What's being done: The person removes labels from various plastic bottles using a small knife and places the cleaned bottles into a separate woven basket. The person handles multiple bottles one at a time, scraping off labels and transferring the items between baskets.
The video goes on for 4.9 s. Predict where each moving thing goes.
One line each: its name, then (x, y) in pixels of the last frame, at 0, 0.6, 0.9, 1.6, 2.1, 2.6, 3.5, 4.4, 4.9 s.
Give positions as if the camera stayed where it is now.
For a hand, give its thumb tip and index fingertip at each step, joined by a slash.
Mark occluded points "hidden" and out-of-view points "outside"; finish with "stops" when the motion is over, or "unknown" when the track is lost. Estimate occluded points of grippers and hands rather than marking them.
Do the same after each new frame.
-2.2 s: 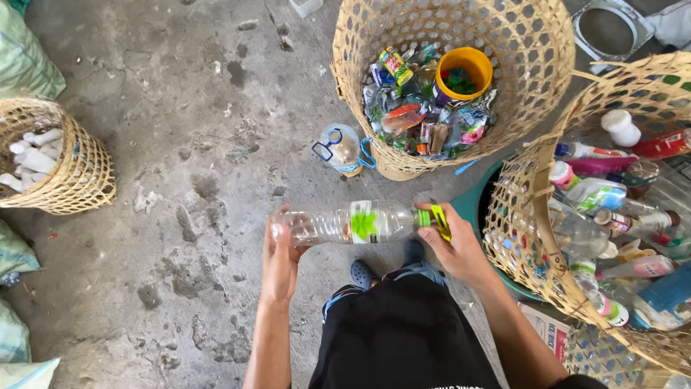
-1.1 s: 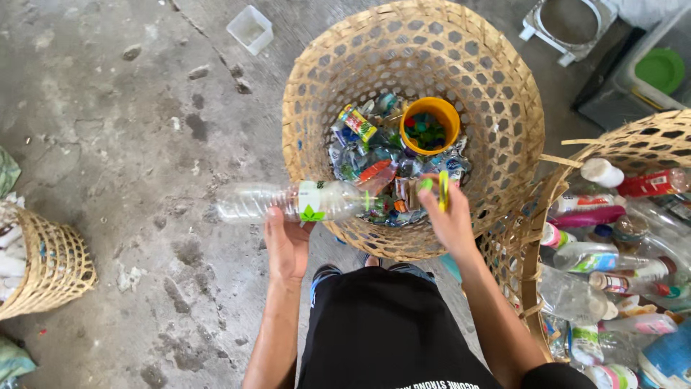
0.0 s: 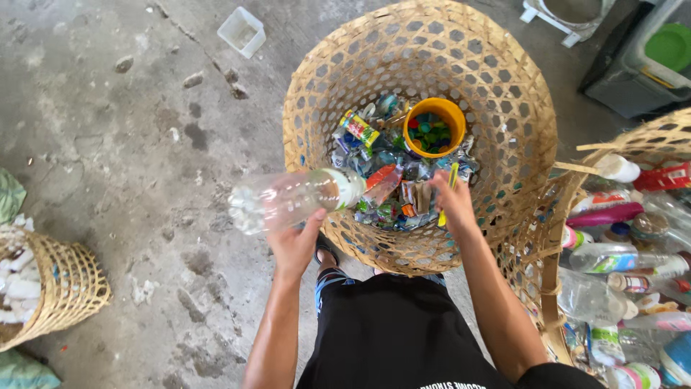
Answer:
clear ribbed plastic bottle: (297, 197) (302, 156) (289, 157) (286, 167) (287, 169) (275, 165) (283, 165) (311, 153) (301, 153)
yellow utility knife: (448, 192) (422, 201) (403, 195) (397, 183) (389, 180) (404, 171) (418, 181) (367, 184) (367, 191)
white and green bottle label: (339, 188) (330, 163) (315, 163) (313, 174) (315, 175) (301, 169) (307, 170) (338, 170) (330, 169)
thin stick with white scrap: hidden (385, 195) (380, 193) (371, 191) (366, 189) (370, 187) hidden hidden hidden
left hand: (322, 211)/(308, 192) (304, 160)/(291, 141) (283, 160)/(273, 141) (275, 169)/(271, 152) (277, 170)/(273, 154) (264, 165)/(261, 156) (282, 167)/(264, 152) (323, 162)/(310, 141) (313, 163)/(298, 142)
right hand: (437, 177)/(436, 172) (427, 215)/(424, 198) (418, 210)/(413, 193) (383, 200)/(377, 194) (372, 192)/(372, 191) (389, 188)/(391, 191) (416, 191)/(420, 186) (381, 202)/(373, 177) (383, 209)/(374, 185)

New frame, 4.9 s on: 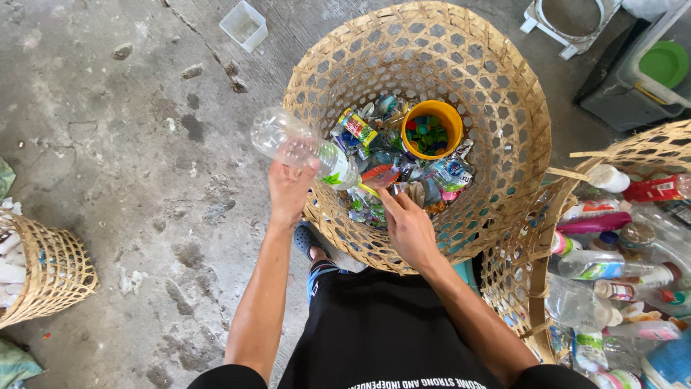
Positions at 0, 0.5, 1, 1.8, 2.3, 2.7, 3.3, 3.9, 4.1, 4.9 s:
clear ribbed plastic bottle: (307, 149) (337, 171) (331, 174) (327, 185) (306, 172) (309, 157) (307, 160) (312, 155) (289, 151) (310, 157)
yellow utility knife: (370, 191) (380, 181) (372, 181) (374, 185) (375, 190) (367, 190) (370, 187) (368, 183) (374, 187) (363, 177)
white and green bottle label: (335, 166) (363, 188) (357, 192) (356, 176) (340, 173) (342, 170) (341, 175) (345, 166) (325, 158) (344, 166)
left hand: (318, 160)/(305, 137) (350, 187)/(342, 162) (344, 187)/(335, 166) (348, 192)/(338, 177) (320, 182)/(299, 157) (324, 173)/(302, 141) (325, 175)/(301, 145) (328, 168)/(305, 141) (309, 161)/(285, 138) (323, 168)/(299, 144)
right hand: (385, 210)/(378, 185) (374, 199)/(378, 171) (373, 190)/(373, 176) (360, 194)/(368, 181) (389, 200)/(384, 188) (381, 201)/(374, 185) (380, 198)/(378, 184) (382, 196)/(379, 181) (388, 196)/(384, 183) (377, 188)/(373, 174)

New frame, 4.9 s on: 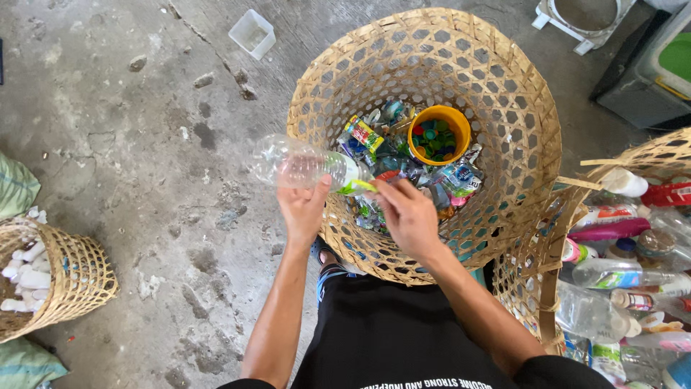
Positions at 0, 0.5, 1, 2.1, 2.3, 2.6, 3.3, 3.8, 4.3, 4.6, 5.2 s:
clear ribbed plastic bottle: (313, 168) (313, 172) (321, 171) (333, 178) (328, 174) (334, 179) (331, 184) (298, 183) (316, 188) (316, 192) (327, 188)
yellow utility knife: (366, 186) (387, 184) (431, 195) (407, 178) (395, 171) (412, 179) (440, 185) (421, 183) (384, 200) (375, 204) (384, 204)
white and green bottle label: (348, 175) (343, 173) (349, 175) (384, 177) (382, 177) (391, 176) (420, 172) (413, 189) hidden hidden hidden
left hand: (326, 178)/(302, 154) (322, 180)/(290, 161) (313, 171)/(302, 173) (344, 193)/(333, 160) (339, 188)/(321, 158) (347, 189)/(326, 166) (330, 180)/(316, 175) (297, 188)/(273, 176) (330, 192)/(299, 178) (340, 201)/(309, 183) (349, 198)/(317, 173)
right hand: (381, 197)/(376, 183) (379, 195)/(384, 179) (412, 187)/(411, 193) (375, 186)/(372, 182) (380, 186)/(376, 178) (391, 185)/(385, 179) (411, 184)/(399, 189) (413, 190)/(418, 189) (367, 206)/(372, 190) (362, 202)/(364, 192) (371, 204)/(370, 193)

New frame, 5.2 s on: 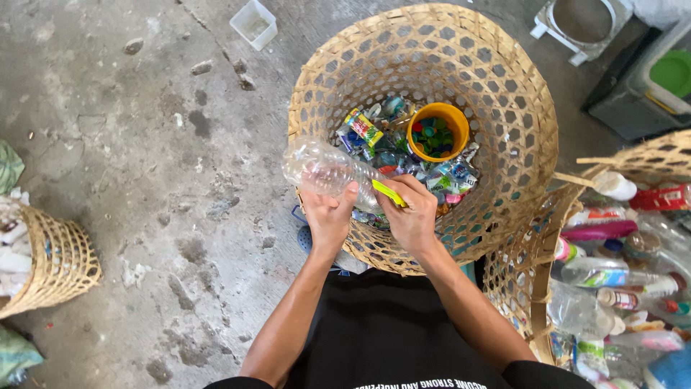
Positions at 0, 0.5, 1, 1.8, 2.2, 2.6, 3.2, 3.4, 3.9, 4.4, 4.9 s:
clear ribbed plastic bottle: (333, 175) (358, 162) (373, 160) (316, 161) (323, 179) (424, 243) outside outside outside outside outside
yellow utility knife: (389, 193) (403, 196) (410, 211) (428, 228) (435, 223) (472, 309) outside outside outside outside outside
left hand: (354, 187)/(323, 160) (375, 178)/(353, 151) (385, 178)/(366, 141) (306, 157)/(303, 133) (310, 173)/(311, 159) (409, 220)/(415, 218) outside outside outside outside outside
right hand: (375, 193)/(376, 181) (394, 201)/(400, 194) (404, 207)/(412, 194) (405, 222)/(409, 229) (410, 217)/(412, 224) (453, 314)/(454, 300) outside outside outside outside outside

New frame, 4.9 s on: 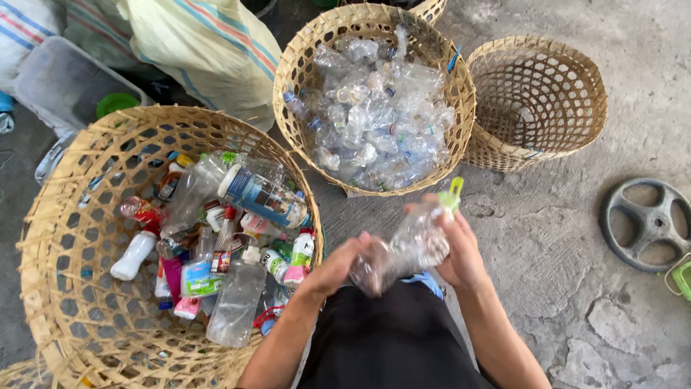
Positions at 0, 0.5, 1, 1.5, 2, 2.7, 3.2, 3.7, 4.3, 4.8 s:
clear ribbed plastic bottle: (403, 247) (400, 180) (402, 158) (425, 154) (434, 144) (424, 139) (413, 141) (416, 151) (422, 141) (403, 129)
yellow utility knife: (452, 198) (453, 168) (473, 122) (489, 100) (516, 81) (495, 91) (474, 74) (490, 121) (482, 98) (450, 88)
left hand: (366, 233)/(388, 252) (411, 190)/(407, 141) (431, 123)/(401, 92) (461, 95)/(424, 73) (470, 77)/(438, 76) (436, 85)/(469, 99) (428, 98)/(410, 55) (429, 113)/(405, 103) (423, 100)/(444, 129) (398, 105)/(428, 118)
right hand: (446, 219)/(428, 205) (453, 151)/(440, 157) (491, 116)/(461, 137) (519, 103)/(472, 119) (530, 114)/(488, 89) (474, 82)/(484, 63) (471, 84)/(452, 94) (496, 103)/(465, 128) (469, 93)/(478, 73) (438, 99)/(441, 68)

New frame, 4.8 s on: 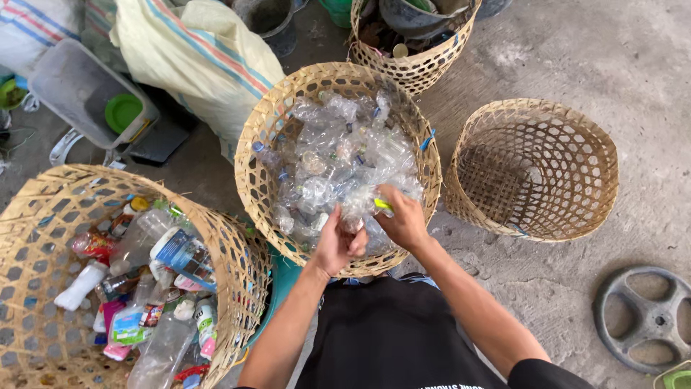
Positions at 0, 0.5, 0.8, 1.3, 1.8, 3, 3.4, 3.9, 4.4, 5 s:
clear ribbed plastic bottle: (362, 205) (373, 206) (383, 202) (383, 202) hidden hidden hidden hidden hidden hidden
yellow utility knife: (383, 204) (406, 200) (420, 202) (412, 224) (337, 282) (193, 298) (170, 219) (181, 185) (127, 209) (181, 321)
clear bottle with teal cap: hidden hidden hidden hidden hidden (171, 219) (171, 219) (189, 213) (136, 224) (118, 349)
left hand: (336, 205)/(358, 227) (358, 222)/(345, 206) (348, 230)/(349, 225) (329, 248)/(336, 243) (233, 355)/(244, 345) outside outside outside/(125, 380) (131, 378)/(142, 368) outside/(107, 362)
right hand: (372, 211)/(377, 184) (388, 206)/(393, 212) (407, 207)/(405, 203) (404, 230)/(398, 233) (332, 283)/(325, 282) (190, 313)/(193, 309) (166, 232)/(176, 225) (174, 206)/(183, 179) (131, 232)/(124, 199) (161, 338)/(173, 321)

